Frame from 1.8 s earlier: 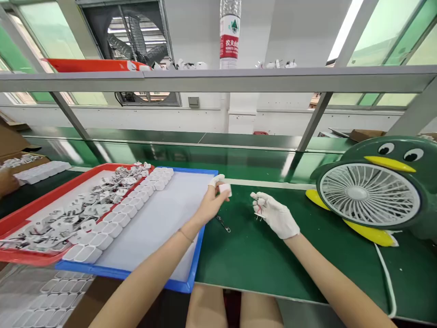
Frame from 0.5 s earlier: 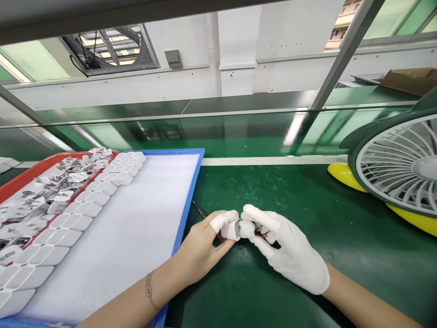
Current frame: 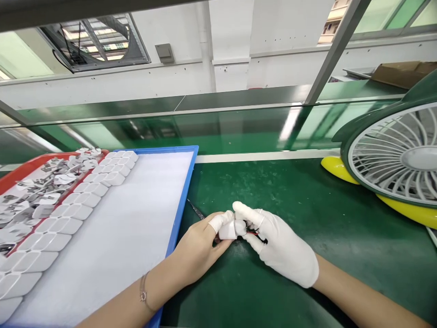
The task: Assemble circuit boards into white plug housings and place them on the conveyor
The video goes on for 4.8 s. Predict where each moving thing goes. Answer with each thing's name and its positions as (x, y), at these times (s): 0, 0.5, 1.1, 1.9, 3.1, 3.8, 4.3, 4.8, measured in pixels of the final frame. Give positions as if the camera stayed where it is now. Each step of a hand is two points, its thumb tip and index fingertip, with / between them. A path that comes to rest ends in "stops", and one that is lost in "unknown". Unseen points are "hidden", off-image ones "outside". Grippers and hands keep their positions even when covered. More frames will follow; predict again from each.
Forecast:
white plug housing: (228, 230) (225, 223) (225, 223) (228, 232) (235, 236) (233, 234) (235, 239) (235, 239)
circuit board with wired plug cap: (242, 228) (252, 218) (254, 217) (244, 230) (229, 216) (246, 243) (247, 237) (249, 232)
left hand: (230, 235)/(235, 222) (230, 232)/(230, 216) (228, 231)/(229, 213) (231, 239)/(237, 216) (242, 244)/(230, 242) (229, 241)/(230, 217) (230, 243)/(233, 225) (230, 246)/(234, 224)
right hand: (250, 231)/(235, 205) (249, 234)/(239, 209) (252, 228)/(241, 201) (255, 231)/(239, 206) (238, 243)/(236, 222) (242, 263)/(245, 217) (249, 240)/(242, 215) (246, 237)/(240, 210)

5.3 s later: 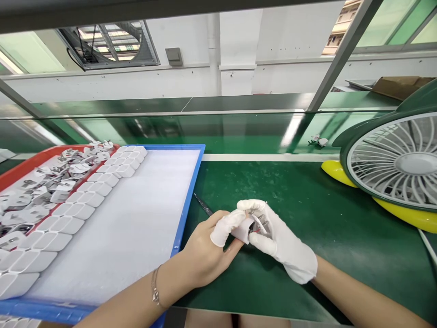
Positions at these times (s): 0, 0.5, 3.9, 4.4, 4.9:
white plug housing: (244, 229) (241, 217) hidden hidden hidden
circuit board with wired plug cap: (255, 225) (250, 215) hidden hidden hidden
circuit board with wired plug cap: (318, 141) (318, 141) (318, 141) (310, 161) (302, 179)
left hand: (240, 236)/(248, 214) (244, 226)/(235, 198) (94, 172)/(95, 174) (115, 179)/(121, 180) (139, 177)/(147, 178)
right hand: (251, 233)/(242, 207) (265, 201)/(249, 196) unknown

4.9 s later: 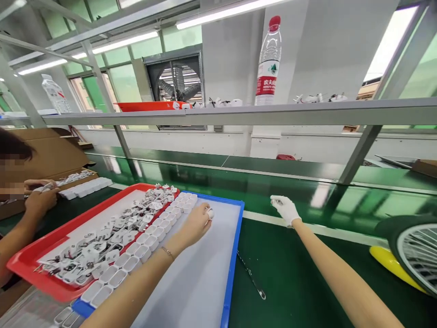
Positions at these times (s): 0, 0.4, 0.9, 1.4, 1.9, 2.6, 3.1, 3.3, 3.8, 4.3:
white plug housing: (210, 213) (283, 283) (276, 273) (267, 270) (267, 270) stops
circuit board with wired plug cap: (309, 236) (344, 263) (315, 262) (307, 281) (314, 296) (306, 313) (308, 316) (308, 327) (308, 321) (312, 322)
left hand: (209, 220)/(211, 221) (290, 299)/(284, 269) (285, 289)/(276, 263) (279, 287)/(272, 263) (279, 288)/(272, 263) (279, 287)/(272, 263) (280, 289)/(273, 266) stops

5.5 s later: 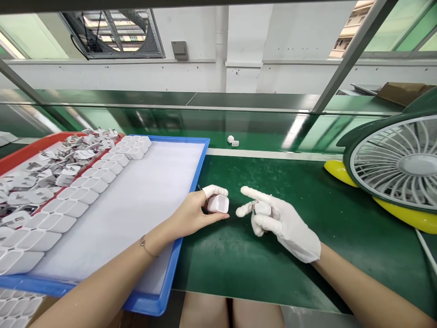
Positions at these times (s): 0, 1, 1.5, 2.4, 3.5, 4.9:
white plug housing: (218, 204) (219, 204) (217, 204) (229, 216) (224, 205) (232, 210)
circuit board with wired plug cap: (262, 210) (265, 227) (251, 224) (248, 216) (240, 194) hidden
left hand: (228, 216)/(225, 198) (228, 216)/(225, 197) (227, 216)/(226, 197) (231, 226)/(232, 198) (234, 211)/(225, 202) (231, 199)/(238, 206)
right hand: (251, 219)/(242, 191) (247, 245)/(241, 216) (247, 232)/(242, 216) (254, 219)/(240, 202) (251, 218)/(257, 202) (234, 219)/(228, 198)

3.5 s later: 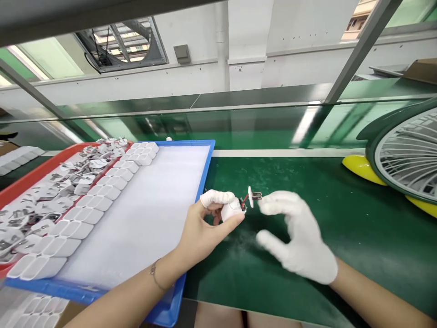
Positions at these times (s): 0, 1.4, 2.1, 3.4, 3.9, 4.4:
white plug housing: (231, 210) (241, 215) (213, 211) (213, 206) (218, 204) (219, 204)
circuit board with wired plug cap: (248, 199) hidden (204, 198) (211, 190) (216, 190) (216, 189)
black tweezers: hidden hidden (213, 247) (241, 230) (239, 227) (240, 226)
left hand: (242, 217)/(233, 207) (239, 204)/(246, 211) (210, 202)/(218, 204) (209, 193)/(216, 200) (216, 193)/(220, 199) (217, 192)/(220, 199)
right hand: (261, 225)/(267, 208) (243, 224)/(236, 203) (261, 216)/(252, 206) (244, 239)/(236, 215) (246, 235)/(238, 211) (247, 234)/(240, 211)

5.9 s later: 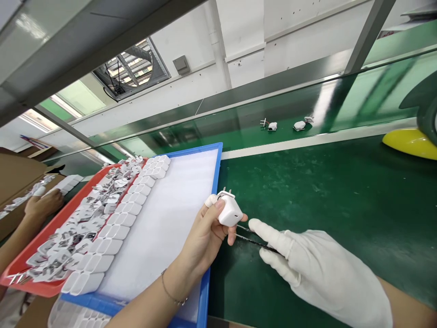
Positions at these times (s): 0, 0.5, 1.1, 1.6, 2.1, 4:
white plug housing: (229, 211) (214, 202) (202, 242) outside hidden hidden
circuit board with wired plug cap: (225, 195) (197, 196) (213, 246) outside hidden hidden
black tweezers: (259, 243) (259, 224) hidden hidden hidden hidden
left hand: (225, 199)/(232, 204) (217, 201)/(220, 193) (214, 248)/(195, 215) outside unknown
right hand: (269, 253)/(254, 225) (269, 222)/(259, 217) (260, 227)/(247, 214) (247, 237)/(241, 230) unknown

